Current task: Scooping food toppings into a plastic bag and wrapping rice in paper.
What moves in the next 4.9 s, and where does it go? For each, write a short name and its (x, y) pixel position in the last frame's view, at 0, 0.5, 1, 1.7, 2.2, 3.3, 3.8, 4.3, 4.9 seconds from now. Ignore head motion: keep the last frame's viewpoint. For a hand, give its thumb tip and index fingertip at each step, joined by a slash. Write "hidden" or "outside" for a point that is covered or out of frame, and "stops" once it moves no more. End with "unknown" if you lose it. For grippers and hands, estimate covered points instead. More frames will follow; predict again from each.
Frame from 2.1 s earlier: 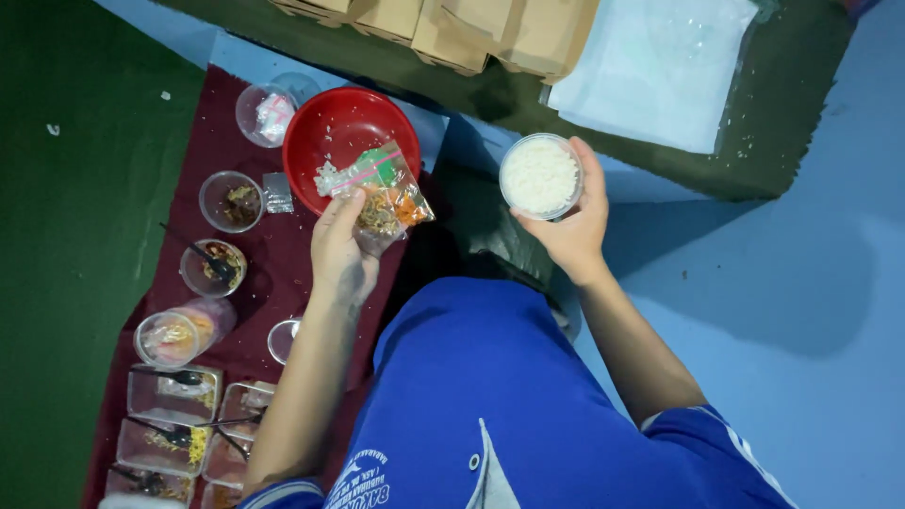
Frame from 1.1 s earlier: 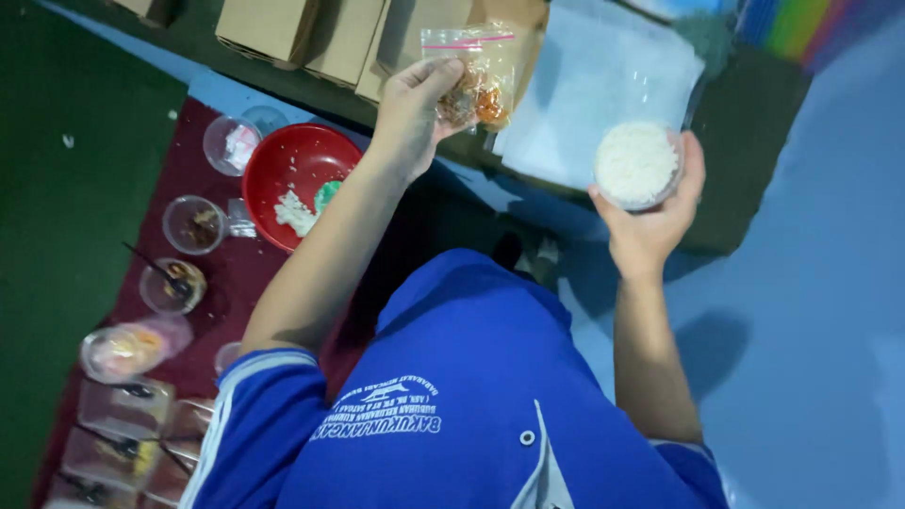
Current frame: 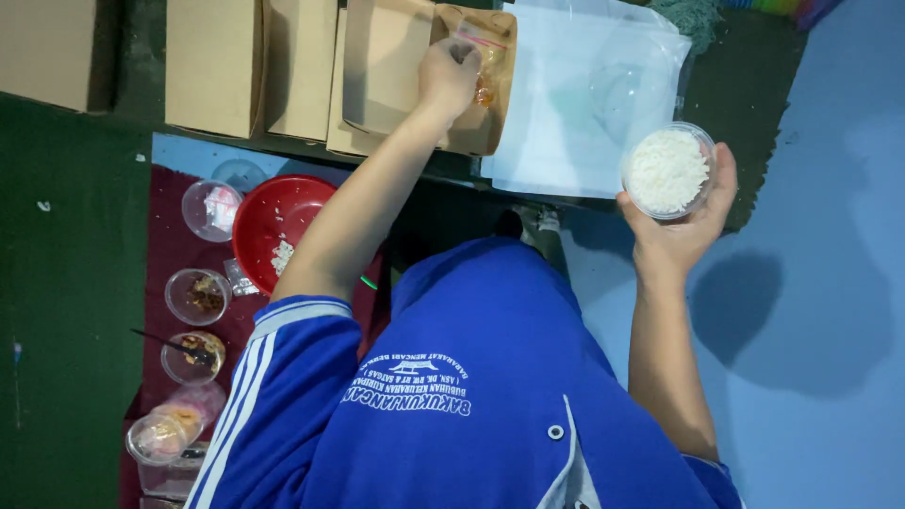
small zip bag of toppings: (478, 68) (473, 68) (470, 73) (470, 73) (471, 61) (464, 51) stops
clear plastic rice cup: (669, 173) (669, 168) (737, 207) (743, 181) (656, 147) (652, 144) (650, 108) (578, 107) (581, 107)
portion of white rice: (666, 171) (666, 166) (738, 204) (742, 178) (652, 146) (649, 141) (650, 104) (575, 106) (579, 106)
empty clear plastic bowl: (625, 96) (625, 96) (625, 101) (731, 139) stops
brown cardboard meal box: (428, 76) (428, 76) (428, 76) (428, 76) (428, 76) (420, 58) stops
left hand: (472, 51)/(480, 58) (454, 108)/(466, 90) (587, 92)/(586, 69) (588, 145)/(597, 130) (464, 97)/(466, 88) (468, 140)/(473, 123) (504, 191)/(529, 176) stops
right hand: (624, 191)/(722, 152) (623, 184)/(721, 148) (697, 214)/(800, 202) (703, 191)/(805, 168) (613, 164)/(705, 122) (638, 160)/(688, 137) (643, 109)/(678, 88) (551, 131)/(599, 74) (556, 128)/(608, 77)

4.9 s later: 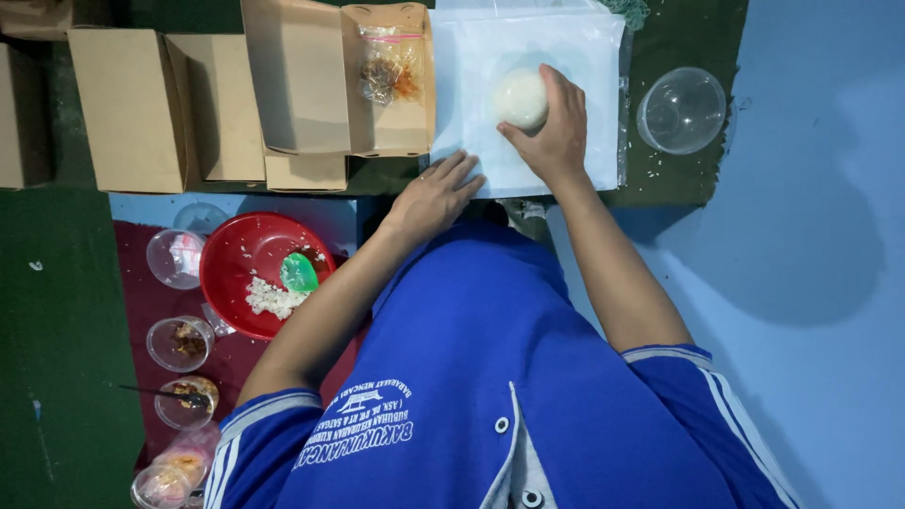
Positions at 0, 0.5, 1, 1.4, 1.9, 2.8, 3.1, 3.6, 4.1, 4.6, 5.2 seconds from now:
clear plastic rice cup: (525, 99) (617, 108) (691, 110) stops
white wrapping paper sheet: (526, 105) (526, 105) (526, 105) (526, 105) (528, 104) (530, 88) (530, 91) (527, 85) (527, 86) (528, 91) (536, 96)
left hand: (467, 198)/(481, 179) (468, 195)/(484, 175) (473, 195)/(485, 178) (480, 194)/(478, 180) (427, 132)/(424, 113) (495, 147)/(493, 141) (504, 132)/(499, 131) (498, 80)/(488, 88) (494, 41)/(503, 23) (520, 33)/(515, 37) (529, 90)/(520, 95)
right hand: (501, 126)/(543, 66) (654, 125)/(622, 99) (683, 156)/(635, 149) (560, 186)/(584, 146) (549, 193)/(548, 182) (566, 142)/(563, 140) (569, 117)/(563, 112) (557, 83)/(558, 82) (546, 110)/(534, 85) (555, 102)/(538, 86) (547, 91)/(552, 96)

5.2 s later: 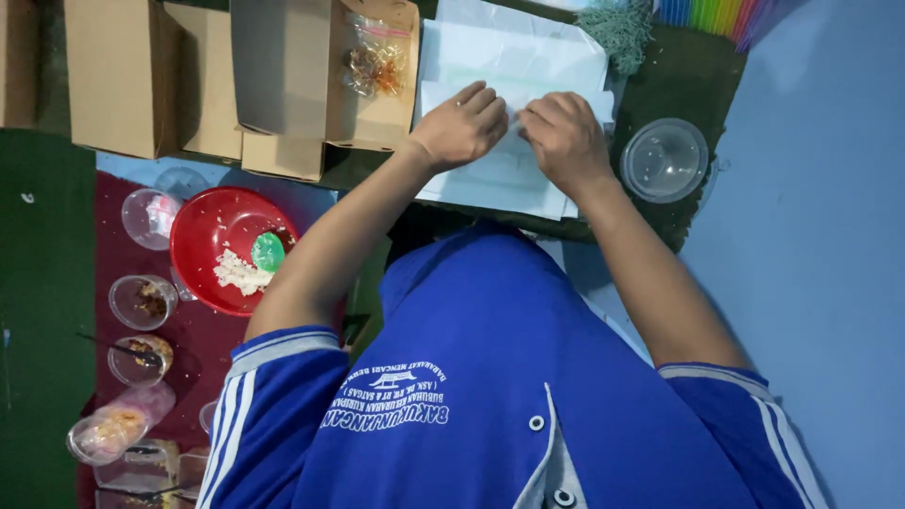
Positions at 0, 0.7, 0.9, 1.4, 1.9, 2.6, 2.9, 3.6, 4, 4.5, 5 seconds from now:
left hand: (504, 116)/(496, 119) (483, 90)/(473, 93) (481, 86)/(463, 85) (481, 116)/(468, 97) (475, 117)/(443, 102) (472, 116)/(438, 97) (472, 119)/(465, 111) (515, 85)/(517, 114) (507, 134)/(521, 112) (510, 173)/(516, 134) (495, 162)/(514, 135)
right hand: (521, 120)/(525, 125) (505, 153)/(509, 110) (507, 154)/(509, 112) (517, 154)/(511, 113) (505, 154)/(513, 113) (505, 151)/(501, 131) (507, 152)/(501, 131) (540, 135)/(548, 110) (523, 110)/(524, 103) (533, 106)/(535, 102) (555, 120)/(566, 113)

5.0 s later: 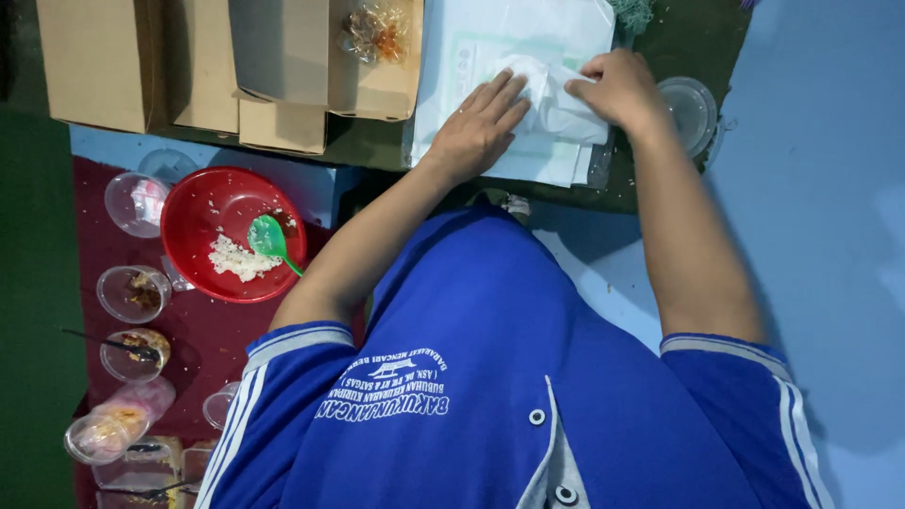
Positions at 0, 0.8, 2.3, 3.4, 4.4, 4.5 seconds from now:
white wrapping paper sheet: (540, 96) (540, 97) (494, 87) (521, 97) (527, 92) (515, 98)
left hand: (507, 132)/(527, 102) (500, 137)/(523, 102) (475, 142)/(505, 116) (483, 104)/(516, 93) (510, 72)/(505, 73) (503, 71)/(503, 69)
right hand: (567, 85)/(576, 79) (579, 98)/(592, 81) (500, 82)/(504, 80) (534, 135)/(528, 81) (558, 72)/(553, 88) (543, 81)/(541, 87)

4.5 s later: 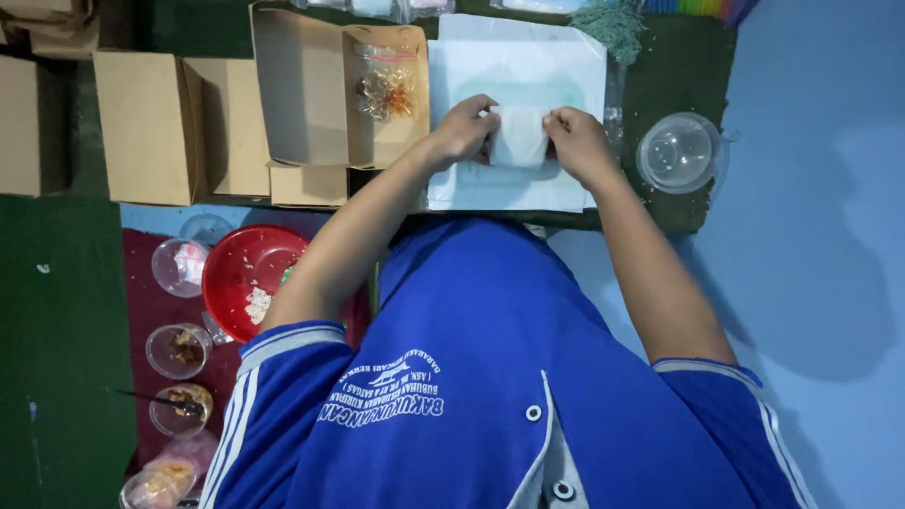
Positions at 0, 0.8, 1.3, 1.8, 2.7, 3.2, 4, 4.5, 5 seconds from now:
white wrapping paper sheet: (519, 136) (519, 126) (516, 124) (515, 129) (505, 135) (508, 138) (452, 158) (391, 117) (386, 121)
left hand: (504, 113)/(504, 111) (495, 152)/(493, 126) (491, 169)/(487, 134) (483, 175)/(497, 139) (480, 185)/(494, 146) (492, 145)/(482, 113) (453, 163)/(430, 132) (385, 122)/(369, 101) (368, 126)/(372, 127)
right hand: (543, 117)/(542, 123) (529, 133)/(541, 123) (520, 136)/(539, 116) (506, 163)/(519, 114) (496, 177)/(519, 122) (513, 134)/(530, 124) (467, 154)/(469, 139) (454, 166)/(452, 155) (451, 170)/(451, 161)

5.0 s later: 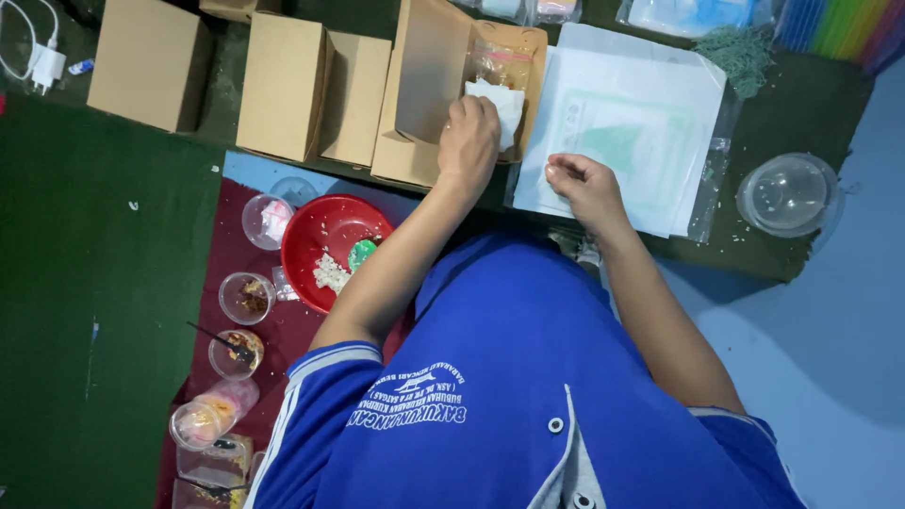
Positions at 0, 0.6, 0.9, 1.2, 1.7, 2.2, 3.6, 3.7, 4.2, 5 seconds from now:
brown cardboard meal box: (467, 82) (459, 84) (488, 92) (499, 85) (499, 88) (496, 86) (508, 76) (510, 70) (402, 79) (367, 98)
left hand: (476, 113)/(479, 115) (407, 129)/(381, 99) (449, 153)/(458, 123) (498, 159)/(517, 129) (520, 163)/(530, 143) (516, 165)/(522, 146) (530, 157)/(490, 94) (530, 154)/(490, 88) (439, 153)/(388, 100) (268, 129)/(240, 110)
right hand: (548, 168)/(547, 161) (524, 183)/(528, 141) (524, 187)/(528, 144) (524, 190)/(529, 143) (525, 180)/(523, 141) (527, 98)/(529, 54) (524, 112)/(524, 103) (530, 112)/(532, 99) (433, 143)/(414, 112) (399, 177)/(408, 118)

